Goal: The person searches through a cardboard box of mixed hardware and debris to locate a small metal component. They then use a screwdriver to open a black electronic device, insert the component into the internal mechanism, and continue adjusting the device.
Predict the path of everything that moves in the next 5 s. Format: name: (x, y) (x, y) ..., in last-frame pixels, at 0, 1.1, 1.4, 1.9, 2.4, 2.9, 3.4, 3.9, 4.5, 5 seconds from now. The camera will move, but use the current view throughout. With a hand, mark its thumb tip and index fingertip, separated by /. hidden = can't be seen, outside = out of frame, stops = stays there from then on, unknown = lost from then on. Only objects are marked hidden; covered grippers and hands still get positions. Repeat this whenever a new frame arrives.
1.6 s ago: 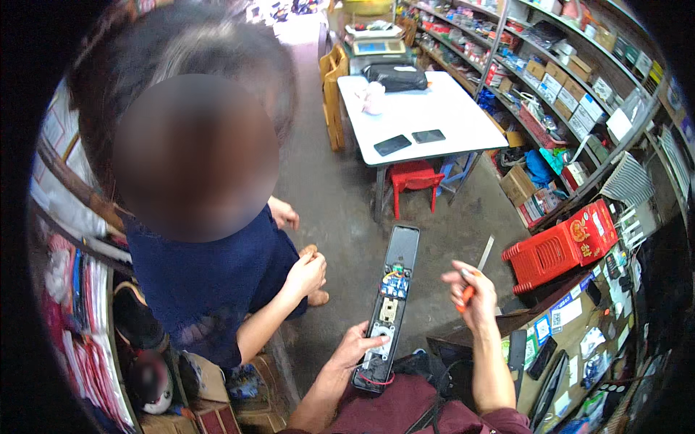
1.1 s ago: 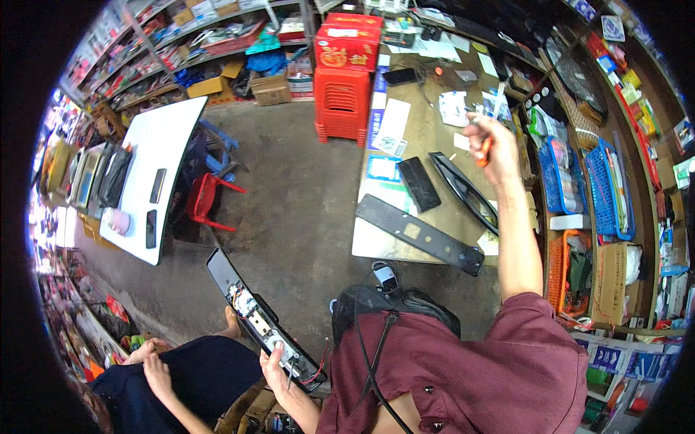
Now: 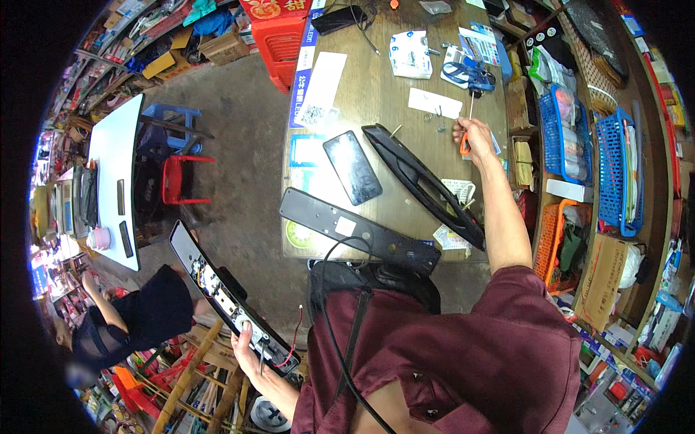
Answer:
black smart lock panel with exposed circuit board: (226, 301) (234, 312) (236, 313) (235, 309) (239, 305) (241, 302) (242, 303) (243, 304) (245, 299) (242, 280)
orange-handled screwdriver: (467, 130) (465, 114) (466, 123) (461, 118) (456, 105) (450, 101) (451, 100) (452, 101) hidden hidden
left hand: (247, 324)/(242, 313) (257, 332)/(252, 323) (258, 331)/(253, 322) (258, 328)/(253, 319) (261, 324)/(256, 315) (264, 324)/(260, 314) (266, 325)/(261, 313) (266, 324)/(260, 314) (268, 325)/(261, 315) (269, 310)/(263, 294)
right hand: (460, 119)/(457, 121) (450, 123)/(451, 116) (451, 122)/(453, 122) (449, 122)/(452, 113) (455, 119)/(449, 98) (455, 126)/(441, 105) (448, 125)/(442, 113) (449, 128)/(442, 112) (453, 121)/(451, 107) (472, 116)/(463, 106)

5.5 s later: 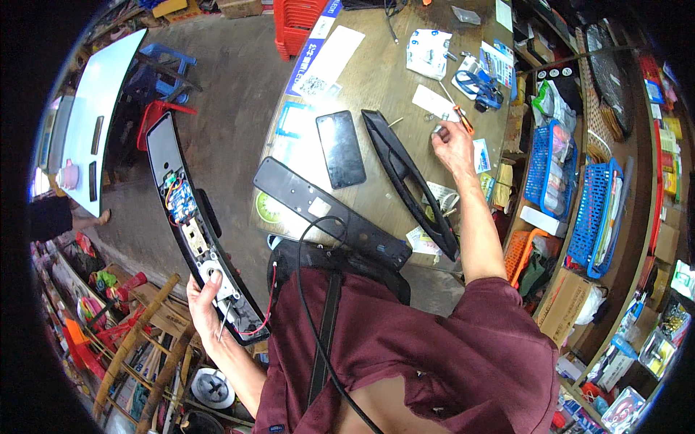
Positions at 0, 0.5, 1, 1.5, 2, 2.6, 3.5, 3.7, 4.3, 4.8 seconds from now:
black smart lock panel with exposed circuit board: (195, 237) (191, 247) (186, 256) (180, 261) (160, 335) (133, 347) (67, 306) (60, 294) hidden hidden
orange-handled screwdriver: (457, 111) (456, 110) (476, 113) (291, 182) (184, 289) (123, 304) (67, 297) (60, 285) (42, 248) hidden
left hand: (215, 273)/(213, 257) (213, 281)/(208, 265) (210, 291)/(207, 274) (202, 296)/(196, 276) (175, 348)/(174, 339) (139, 351)/(139, 344) (69, 309)/(69, 306) (61, 298)/(62, 294) (44, 260)/(44, 257) unknown
right hand: (437, 136)/(442, 124) (464, 125)/(470, 115) (471, 126)/(474, 124) (294, 200)/(288, 181) (189, 299)/(184, 293) (124, 306)/(122, 305) (70, 307)/(69, 300) (62, 294)/(61, 289) (44, 257)/(43, 251) unknown

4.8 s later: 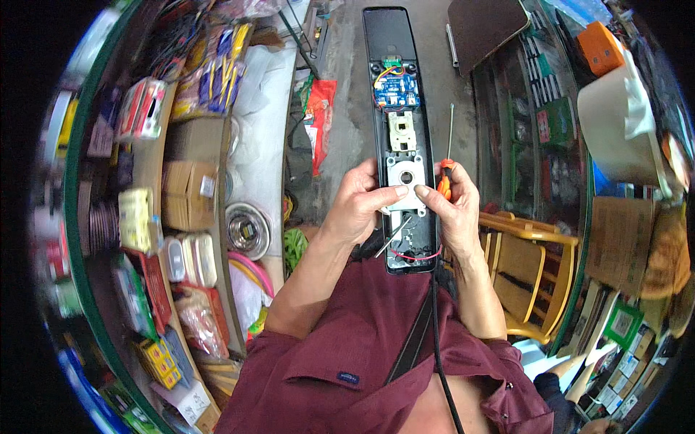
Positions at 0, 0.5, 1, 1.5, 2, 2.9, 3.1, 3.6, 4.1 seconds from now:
black smart lock panel with exposed circuit board: (402, 132) outside outside outside outside outside outside outside hidden
orange-handled screwdriver: (447, 165) outside outside outside outside outside outside outside hidden
left hand: (403, 191)/(405, 162) outside outside outside outside outside stops
right hand: (419, 190)/(431, 169) (421, 5)/(430, 1) outside outside outside outside outside outside unknown

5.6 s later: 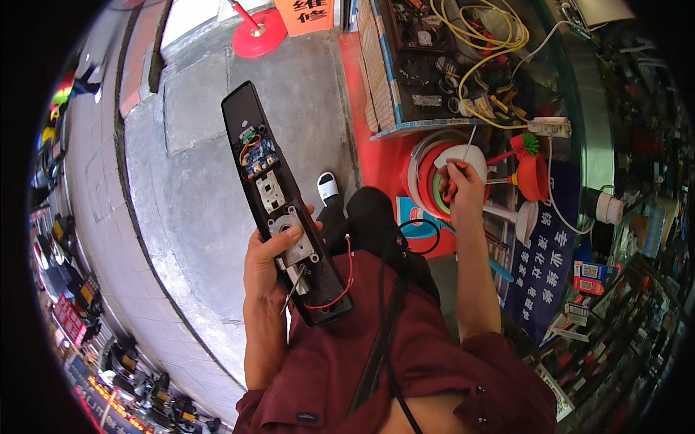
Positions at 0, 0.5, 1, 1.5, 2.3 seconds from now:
black smart lock panel with exposed circuit board: (273, 197) (267, 130) (290, 94) (297, 86) (301, 96)
orange-handled screwdriver: (460, 165) (433, 80) (425, 68) (437, 75) (409, 92)
left hand: (297, 231)/(300, 207) (287, 152)/(286, 148) (311, 106)/(306, 112) (317, 96)/(312, 104) (321, 107)/(317, 116)
right hand: (452, 165)/(447, 164) (422, 80)/(422, 81) (411, 68)/(410, 72) (425, 74)/(425, 76) (412, 94)/(410, 78)

